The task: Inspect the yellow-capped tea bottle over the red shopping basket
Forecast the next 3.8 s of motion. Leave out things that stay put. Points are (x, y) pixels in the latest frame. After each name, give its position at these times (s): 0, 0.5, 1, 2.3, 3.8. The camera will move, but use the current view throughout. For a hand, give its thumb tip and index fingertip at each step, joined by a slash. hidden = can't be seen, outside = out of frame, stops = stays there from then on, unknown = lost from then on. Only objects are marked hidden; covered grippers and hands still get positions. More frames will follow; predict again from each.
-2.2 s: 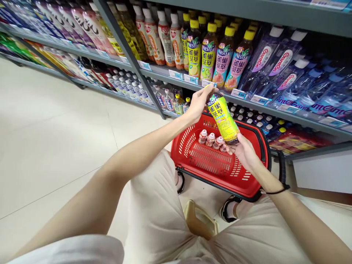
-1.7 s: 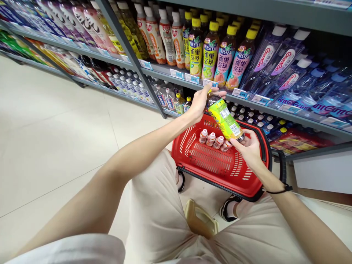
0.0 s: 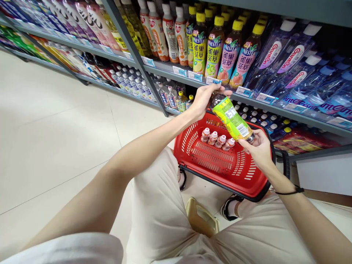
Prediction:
yellow-capped Nestea lemon tea bottle: (232, 117) (232, 117) (234, 111) (242, 111) (232, 116)
left hand: (223, 81)/(226, 89) (224, 82)/(229, 88) (232, 83)/(234, 85) (234, 87)/(236, 91) (228, 92)/(227, 100)
right hand: (238, 141)/(249, 135) (252, 131)/(241, 136) (253, 127)/(237, 132) (253, 129)/(238, 138) (246, 131)/(233, 133)

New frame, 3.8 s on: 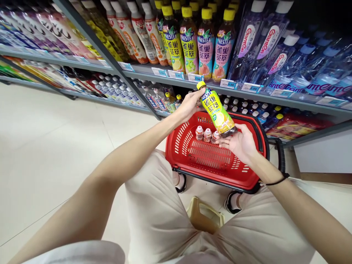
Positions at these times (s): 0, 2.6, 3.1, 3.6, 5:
yellow-capped Nestea lemon tea bottle: (216, 111) (259, 153) (246, 151) (244, 150) (239, 145)
yellow-capped Nestea lemon tea bottle: (173, 42) (173, 42) (172, 43) (166, 39) (210, 120)
left hand: (206, 86)/(209, 95) (229, 98)/(230, 99) (174, 35)/(165, 14) (178, 47)/(159, 21) (228, 116)/(216, 102)
right hand: (233, 125)/(219, 129) (241, 133)/(238, 135) (231, 134)/(229, 137) (231, 133)/(230, 137) (202, 145)/(203, 132)

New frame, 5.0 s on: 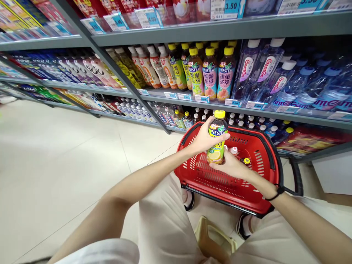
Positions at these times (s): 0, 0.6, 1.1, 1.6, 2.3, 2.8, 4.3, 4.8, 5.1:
right hand: (210, 164)/(210, 150) (209, 166)/(209, 156) stops

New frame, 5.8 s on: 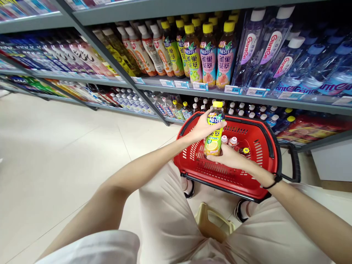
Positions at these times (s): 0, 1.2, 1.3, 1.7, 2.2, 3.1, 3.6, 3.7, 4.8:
yellow-capped Nestea lemon tea bottle: (215, 129) (214, 130) (214, 130) (215, 131) (213, 128) (204, 125) (215, 117) stops
left hand: (230, 124)/(220, 116) (231, 124)/(220, 117) (231, 125)/(220, 116) (231, 127)/(220, 117) (228, 120)/(218, 115) (198, 96)/(203, 105) (201, 96)/(209, 98) (205, 95)/(209, 98) (205, 96)/(207, 94)
right hand: (207, 157)/(205, 147) (207, 157)/(205, 149) (207, 157)/(205, 149) (207, 159)/(207, 153) (206, 157)/(206, 147) (207, 147)/(209, 142) (232, 123)/(221, 138) (231, 124)/(219, 133) (228, 125)/(219, 132)

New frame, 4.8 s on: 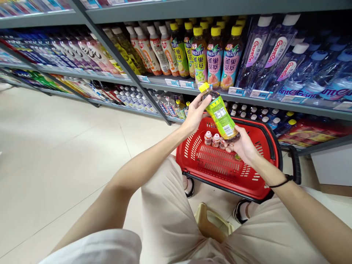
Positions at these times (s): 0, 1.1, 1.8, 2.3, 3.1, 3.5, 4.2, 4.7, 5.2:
yellow-capped Nestea lemon tea bottle: (220, 114) (220, 115) (219, 116) (212, 121) (212, 123) (212, 121) (214, 119) (213, 119) (216, 118)
left hand: (212, 96)/(213, 94) (212, 97)/(215, 97) (213, 99)/(215, 96) (204, 97)/(215, 99) (206, 98)/(214, 100) (206, 96)/(212, 96) (210, 96)/(211, 98) (211, 99)/(211, 97) (209, 101)/(207, 99)
right hand: (232, 125)/(222, 132) (220, 137)/(219, 136) (218, 138)/(219, 136) (214, 148)/(218, 138) (213, 150)/(220, 138) (221, 141)/(218, 139) (221, 138)/(222, 135) (221, 138)/(218, 138) (229, 130)/(220, 138)

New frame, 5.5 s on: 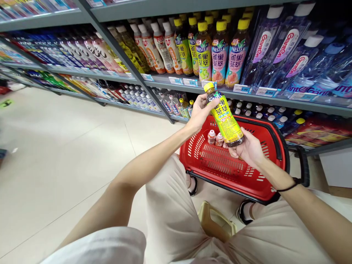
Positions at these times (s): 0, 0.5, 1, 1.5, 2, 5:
yellow-capped Nestea lemon tea bottle: (224, 117) (224, 116) (224, 116) (230, 116) (235, 117) hidden
left hand: (218, 100)/(211, 98) (219, 99)/(212, 97) (221, 102)/(214, 97) (226, 107)/(224, 92) (227, 111)/(226, 94) (235, 133)/(234, 131)
right hand: (238, 126)/(224, 135) (233, 129)/(222, 138) (226, 137)/(222, 138) (226, 137)/(240, 131) (235, 135)/(251, 121) (241, 157)/(241, 154)

